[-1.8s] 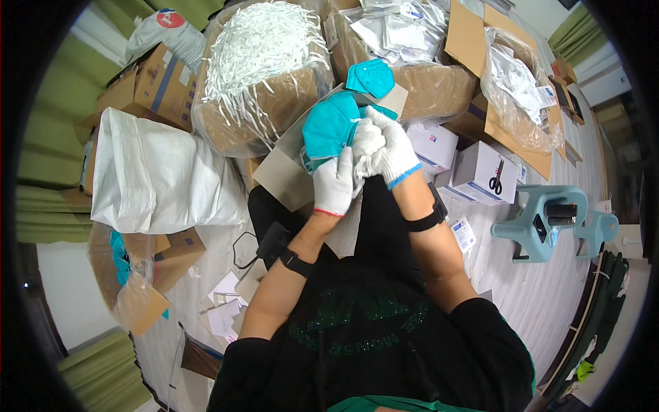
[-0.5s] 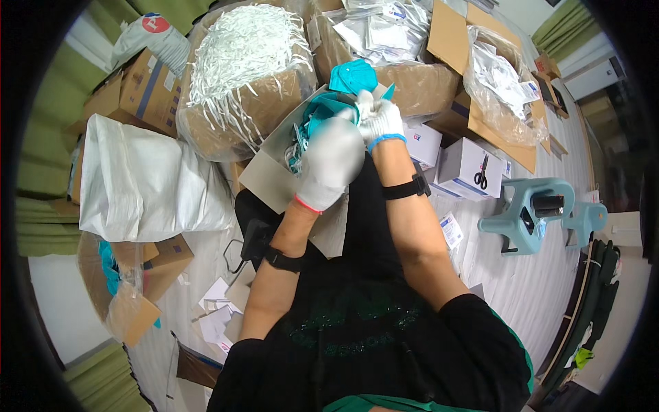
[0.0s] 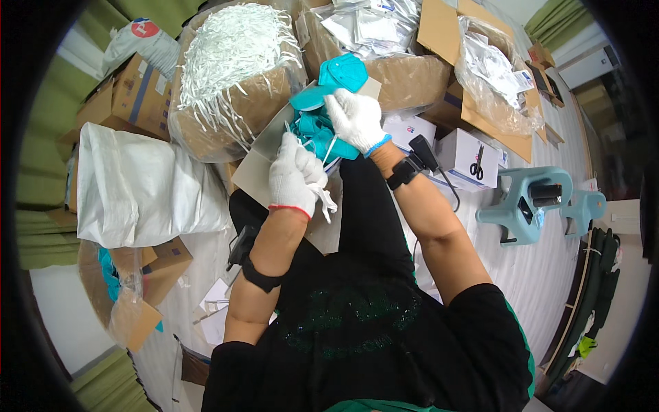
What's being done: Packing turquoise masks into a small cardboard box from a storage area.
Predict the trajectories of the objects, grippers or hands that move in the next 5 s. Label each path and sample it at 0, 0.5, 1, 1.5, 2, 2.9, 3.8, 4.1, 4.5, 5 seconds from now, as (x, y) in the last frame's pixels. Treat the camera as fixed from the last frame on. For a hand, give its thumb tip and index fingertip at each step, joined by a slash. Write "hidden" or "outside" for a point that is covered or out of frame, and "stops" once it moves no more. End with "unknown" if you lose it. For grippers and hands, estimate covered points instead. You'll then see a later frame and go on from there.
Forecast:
turquoise folded mask: (314, 99) (335, 69) (334, 115) stops
turquoise folded mask: hidden (323, 126) (313, 133) (323, 135) (305, 137) (302, 140) (297, 139) (328, 154) (297, 169) (323, 145)
bunch of white ear straps: (323, 193) (344, 211) (319, 188) (353, 180) (340, 174) (341, 182) (335, 192) (350, 127) (411, 106) (369, 143)
left hand: (288, 130)/(289, 168) (319, 164)/(350, 164) (293, 145)/(316, 141) (313, 160)/(316, 149) (293, 155)/(292, 144) (301, 154)/(298, 140) (299, 135)/(296, 136) (346, 161)/(341, 157) (308, 164)/(308, 167) (297, 119)/(316, 123)
right hand: (328, 99)/(338, 108) (350, 92)/(354, 109) (330, 158)/(332, 164) (365, 139)/(372, 155) (334, 155)/(338, 158) (357, 132)/(349, 151) (333, 143)/(347, 156) (358, 111)/(357, 115) (411, 85)/(403, 98) (381, 108)/(372, 120)

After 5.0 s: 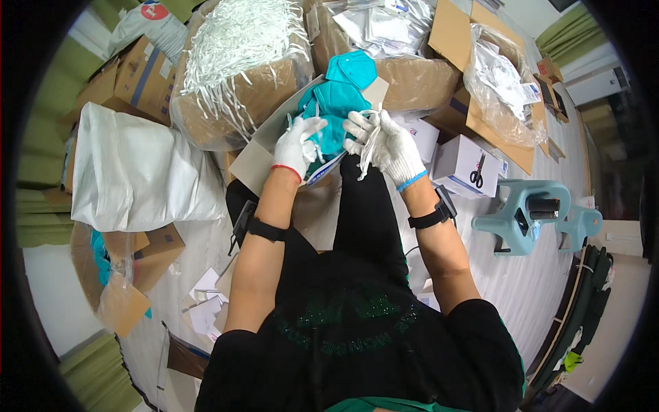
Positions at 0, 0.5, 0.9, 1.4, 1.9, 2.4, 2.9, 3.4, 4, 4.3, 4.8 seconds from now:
bunch of white ear straps: (370, 142) (319, 134) (315, 141) (306, 133) (304, 137) (304, 136) (275, 132) (266, 133) (280, 128) (295, 130) (284, 122)
left hand: (299, 114)/(318, 119) (303, 108)/(316, 123) (288, 107)/(302, 117) (286, 109)/(302, 119) (286, 109)/(302, 121) (276, 117)/(292, 123) (251, 112)/(256, 117) (254, 119)/(258, 127) (258, 111)/(267, 112) (271, 107)/(284, 114) (258, 106)/(266, 111)
right hand: (384, 108)/(375, 119) (359, 108)/(348, 111) (320, 150)/(327, 140) (329, 150)/(327, 137) (323, 146)/(322, 147) (318, 155)/(321, 154) (306, 179)/(310, 176) (331, 214)/(336, 214) (293, 142)/(297, 148) (300, 151)/(311, 157) (308, 168)/(310, 181)

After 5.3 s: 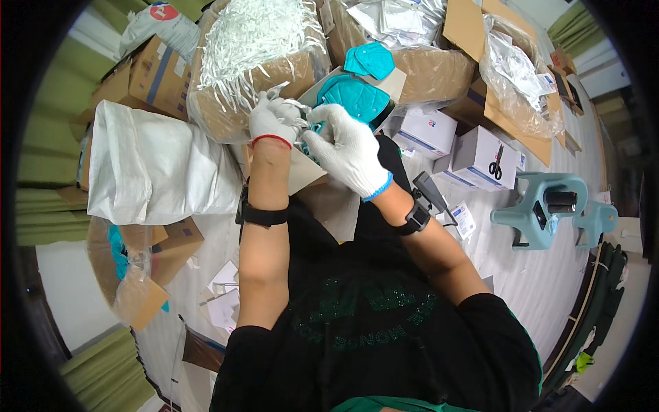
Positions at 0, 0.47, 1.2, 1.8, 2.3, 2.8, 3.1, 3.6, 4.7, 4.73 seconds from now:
bunch of white ear straps: (288, 107) (302, 116) (310, 123) (314, 126) (303, 117) (307, 110) (314, 114) (287, 109) (305, 120) (304, 120)
left hand: (261, 91)/(273, 88) (277, 102)/(287, 100) (282, 99)/(297, 104) (282, 108)/(288, 106) (290, 101)/(291, 107) (276, 83)/(297, 92) (282, 88)/(303, 95) (255, 91)/(270, 90) (291, 112)/(305, 122) (301, 119)/(311, 132)
right hand: (313, 133)/(317, 121) (319, 130)/(321, 130) (319, 142)/(321, 155) (348, 168)/(347, 178) (378, 206)/(377, 216) (337, 123)/(331, 147) (314, 130)/(316, 142) (329, 177)/(336, 194) (326, 116)/(321, 120) (323, 118)/(318, 121)

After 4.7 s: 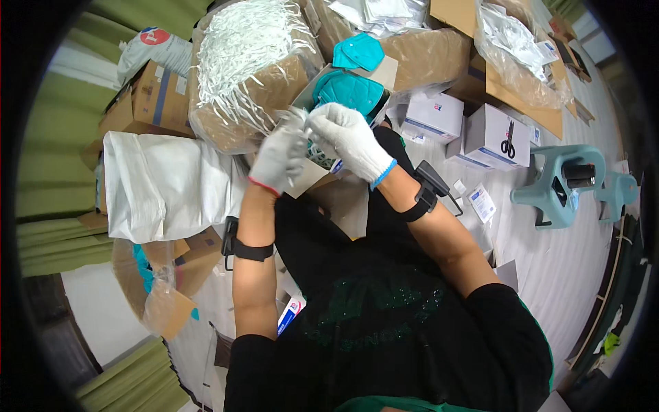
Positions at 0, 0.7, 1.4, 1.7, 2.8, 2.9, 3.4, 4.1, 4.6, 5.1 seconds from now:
bunch of white ear straps: (295, 124) (307, 171) (206, 193) (239, 170) (239, 19) hidden hidden hidden hidden hidden
stack of turquoise masks: hidden hidden hidden hidden hidden hidden (335, 120) (268, 118) (242, 108) (246, 108)
small open cardboard box: (323, 124) (323, 124) (323, 124) (323, 124) (309, 132) (312, 132) (322, 128) stops
left hand: (293, 123)/(306, 134) (295, 148)/(300, 152) (214, 171)/(223, 171) (212, 166)/(230, 163) (254, 148)/(267, 140) (266, 147)/(277, 141) (317, 122)/(314, 124) (262, 132)/(263, 130) (251, 119)/(249, 115) (253, 118)/(257, 115)
right hand: (313, 119)/(309, 123) (311, 172)/(312, 183) (273, 159)/(271, 164) (239, 117)/(245, 116) (231, 16)/(239, 12) (266, 35)/(274, 36) (351, 103)/(350, 97) (334, 130)/(342, 127) (346, 80)/(345, 76) (358, 82)/(352, 83)

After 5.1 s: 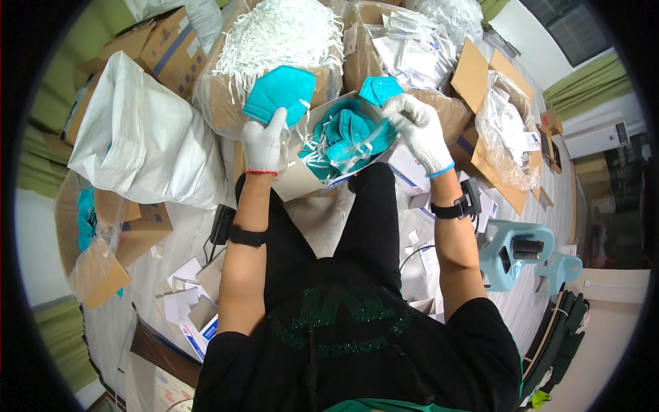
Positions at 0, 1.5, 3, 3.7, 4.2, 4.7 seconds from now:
stack of turquoise masks: (280, 96) (340, 109) (326, 139) (349, 120) (311, 126) (377, 202)
bunch of white ear straps: (375, 134) (364, 178) (349, 117) (372, 160) (337, 191) (372, 124)
left hand: (284, 108)/(286, 107) (314, 107)/(320, 109) (337, 156)/(337, 155) (304, 142)/(312, 139) (292, 109)/(287, 115) (373, 195)/(366, 198)
right hand: (392, 119)/(388, 118) (342, 141)/(344, 141) (370, 92)/(369, 97) (365, 126)/(361, 122) (335, 142)/(334, 157) (387, 112)/(382, 117)

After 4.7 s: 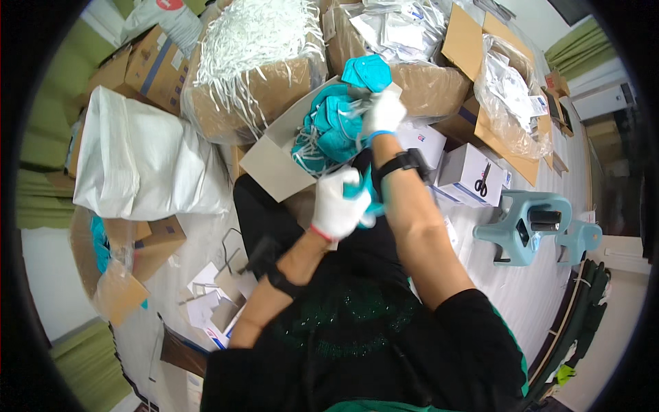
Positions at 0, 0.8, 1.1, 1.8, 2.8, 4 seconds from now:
stack of turquoise masks: (364, 196) (363, 110) stops
bunch of white ear straps: (362, 107) (410, 113) (402, 118) (392, 128) (367, 234) (400, 166)
left hand: (363, 187)/(355, 190) (385, 132)/(390, 128) (388, 137)/(393, 120) (380, 132)/(385, 133) (352, 254)/(350, 253) (387, 176)/(389, 194)
right hand: (375, 92)/(372, 98) (440, 81)/(434, 86) (429, 81)/(423, 88) (416, 87)/(406, 92) (371, 250)/(375, 248) (416, 104)/(410, 126)

